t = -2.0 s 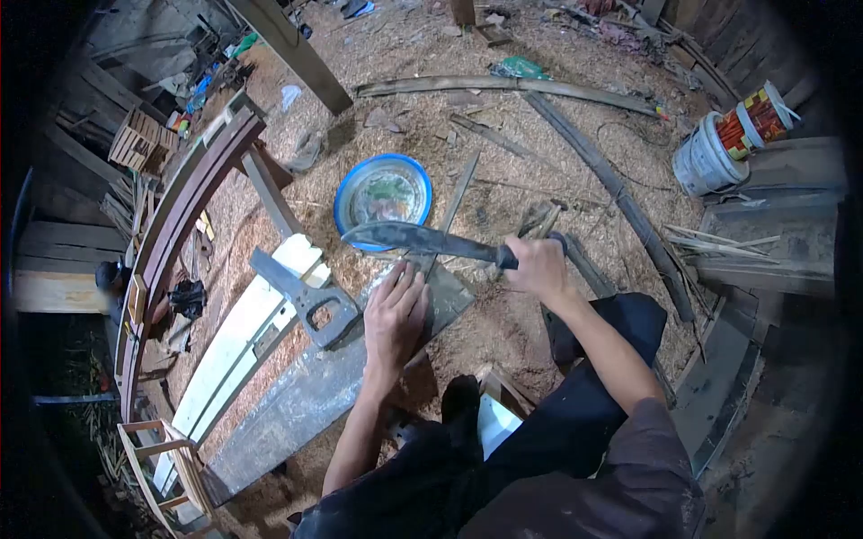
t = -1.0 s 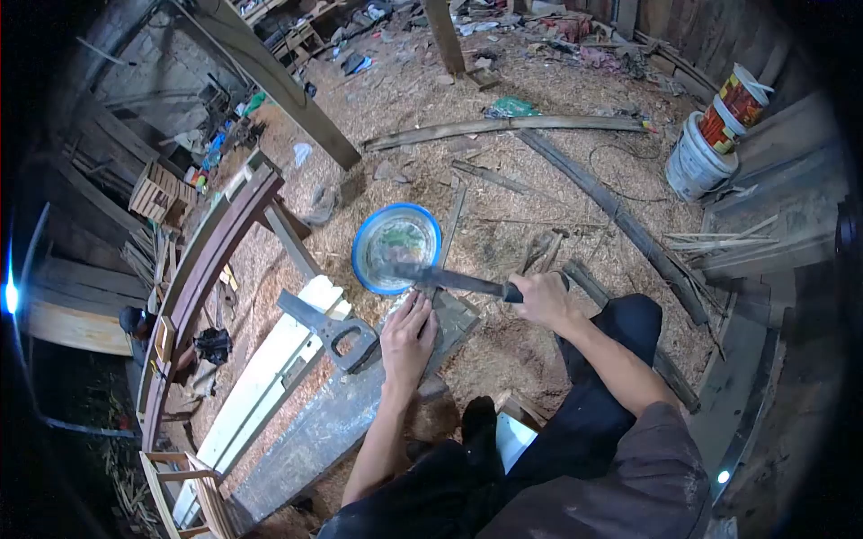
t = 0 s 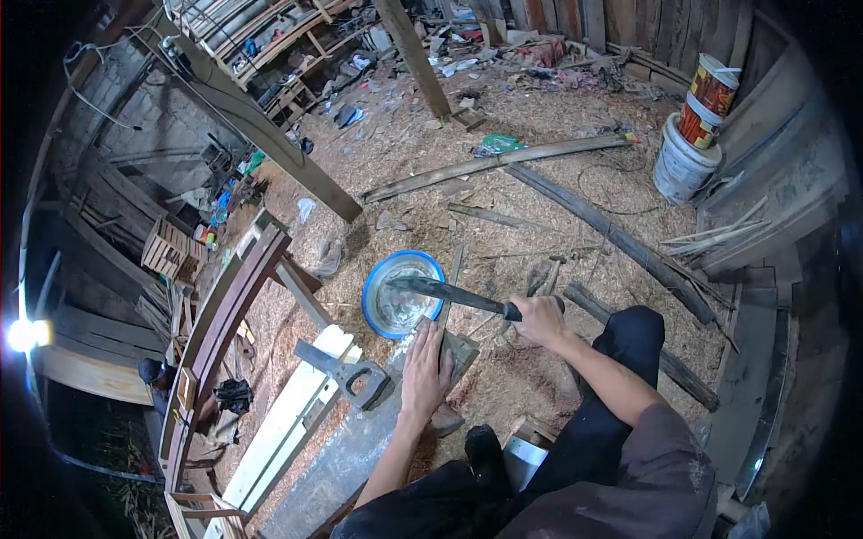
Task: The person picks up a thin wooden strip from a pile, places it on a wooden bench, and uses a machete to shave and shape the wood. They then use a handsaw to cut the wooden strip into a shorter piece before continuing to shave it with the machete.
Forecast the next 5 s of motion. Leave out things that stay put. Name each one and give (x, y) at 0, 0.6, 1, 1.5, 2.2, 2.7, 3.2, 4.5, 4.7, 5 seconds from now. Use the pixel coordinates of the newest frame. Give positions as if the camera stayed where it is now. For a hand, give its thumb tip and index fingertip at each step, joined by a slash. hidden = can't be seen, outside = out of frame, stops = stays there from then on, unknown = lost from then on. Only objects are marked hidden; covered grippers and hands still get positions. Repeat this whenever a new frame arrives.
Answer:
machete with black handle: (460, 296) (458, 314) (460, 306) (461, 315) (450, 315) (443, 320) (449, 322) (475, 337) stops
thin wooden strip: (452, 282) (448, 292) (446, 291) (443, 294) (438, 301) (433, 302) (433, 299) (450, 308) (447, 308) (444, 305)
left hand: (449, 354)/(440, 329) (448, 356)/(437, 330) (465, 367)/(436, 332) (463, 369)/(437, 334) (464, 371)/(435, 332) (460, 371)/(433, 334) (460, 368)/(432, 337) (450, 383)/(437, 350) stops
right hand: (516, 316)/(511, 308) (510, 325)/(513, 316) (518, 326)/(515, 312) (503, 354)/(507, 347) (504, 350)/(506, 334) (495, 354)/(496, 344) (499, 354)/(494, 341) (523, 368)/(520, 350) (519, 367)/(517, 355) (524, 366)/(529, 356)

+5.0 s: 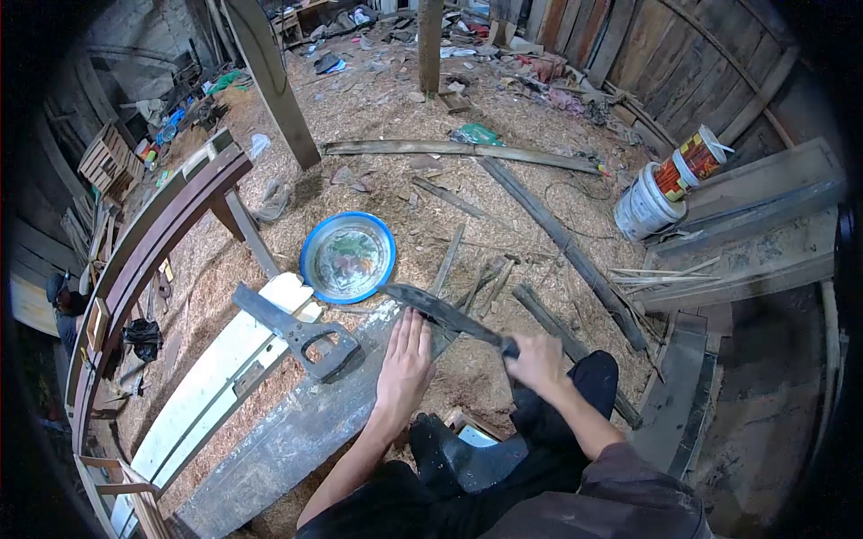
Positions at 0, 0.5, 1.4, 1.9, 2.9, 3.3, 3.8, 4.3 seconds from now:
machete with black handle: (456, 321) (450, 294) (449, 282) (461, 248) (459, 239) (429, 267) (429, 264) (436, 274)
thin wooden strip: (442, 274) (443, 270) (434, 290) (435, 287) (433, 286) stops
right hand: (507, 353)/(514, 344) (503, 336)/(504, 320) (492, 317)/(497, 304) (489, 293)/(493, 290) (491, 294)/(491, 287) (479, 306)/(479, 302) (482, 299)/(480, 295) (476, 317)/(472, 309)

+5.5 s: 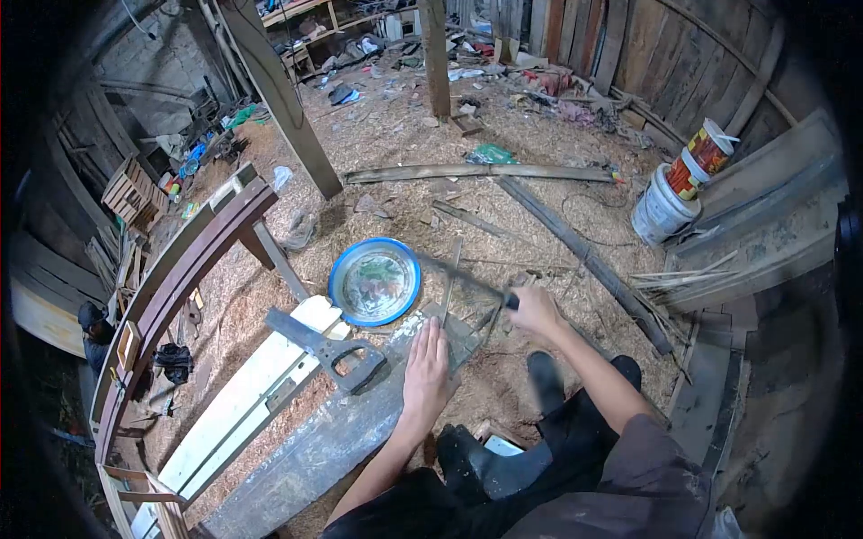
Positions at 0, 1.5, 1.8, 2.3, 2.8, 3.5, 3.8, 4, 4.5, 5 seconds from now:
machete with black handle: (472, 282) (489, 298) (490, 312) (469, 335) (458, 327) (459, 319) (454, 326) (458, 327) (464, 326) (481, 313)
thin wooden strip: (446, 298) (444, 315) (442, 312) (459, 302) (457, 300) (454, 296) (452, 299) (452, 300) (453, 299) (445, 315)
left hand: (454, 375)/(440, 330) (448, 347)/(435, 329) (436, 346)/(428, 324) stops
right hand: (509, 309)/(509, 302) (516, 345)/(529, 346) (521, 361)/(532, 359) (520, 374)/(522, 365) (517, 361)/(513, 342) (512, 355)/(513, 344) (512, 359)/(507, 343) (513, 359)/(507, 341) (517, 362)/(518, 349) (528, 352)/(532, 345)

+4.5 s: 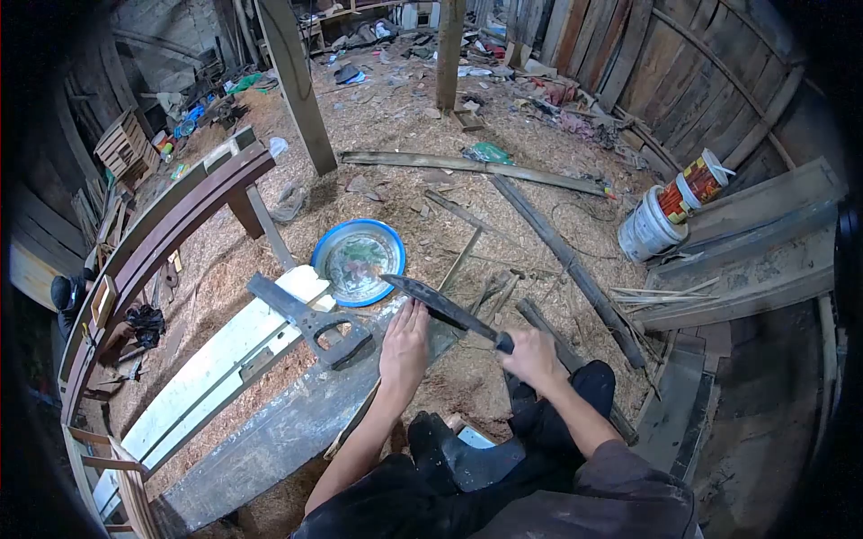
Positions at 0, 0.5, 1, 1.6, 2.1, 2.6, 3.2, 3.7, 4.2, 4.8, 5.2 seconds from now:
machete with black handle: (452, 311) (470, 301) (453, 316) (464, 291) (443, 307) (523, 262) (502, 254) (488, 282) (452, 289) (454, 258) (466, 263)
thin wooden strip: (446, 282) (436, 296) (446, 283) (442, 292) (449, 279) (447, 292) (453, 287) (448, 292) (461, 274) (450, 286) (450, 288)
right hand: (501, 353)/(503, 340) (513, 344)/(517, 338) (506, 345)/(511, 332) (501, 342)/(505, 332) (495, 344)/(497, 331) (534, 309)/(545, 311) (521, 314)/(530, 312) (517, 327)/(525, 317) (503, 324)/(508, 317) (484, 306)/(487, 300) (494, 303)/(499, 301)

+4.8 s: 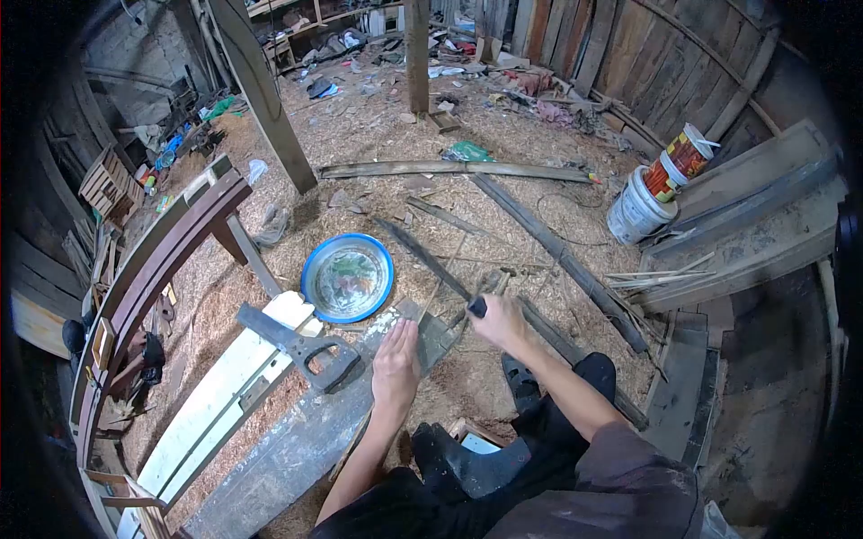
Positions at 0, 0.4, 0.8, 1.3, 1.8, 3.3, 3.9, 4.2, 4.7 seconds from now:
machete with black handle: (436, 268) (449, 272) (444, 264) (440, 288) (439, 291) (429, 273) (456, 269) (434, 291) (462, 255)
right hand: (471, 314)/(474, 307) (480, 309)/(486, 307) (472, 311)/(478, 304) (479, 326)/(484, 321) (483, 319)/(491, 315) (469, 320)/(473, 315) (489, 310)/(493, 303) (482, 320)/(489, 311) (490, 304)/(499, 296)

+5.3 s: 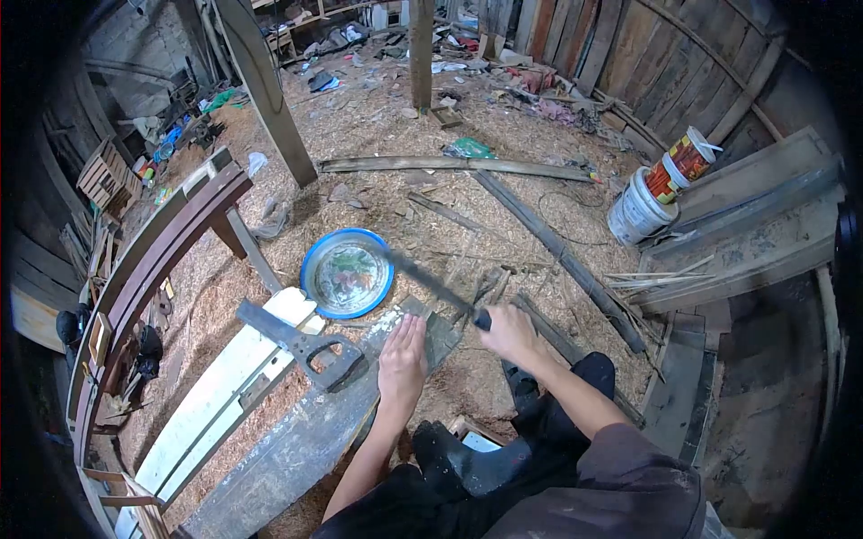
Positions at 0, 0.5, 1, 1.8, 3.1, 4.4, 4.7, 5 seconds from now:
machete with black handle: (440, 288) (439, 297) (458, 277) (458, 280) (480, 248) (471, 251) (466, 247) (463, 254)
thin wooden strip: (433, 302) (447, 280) (441, 301) stops
right hand: (480, 329)/(482, 319) (496, 327)/(503, 319) (498, 315)/(503, 314) (489, 313)/(492, 307) (493, 305)/(505, 303) (491, 296)/(499, 291) (490, 293)/(497, 288) (486, 303)/(494, 297)

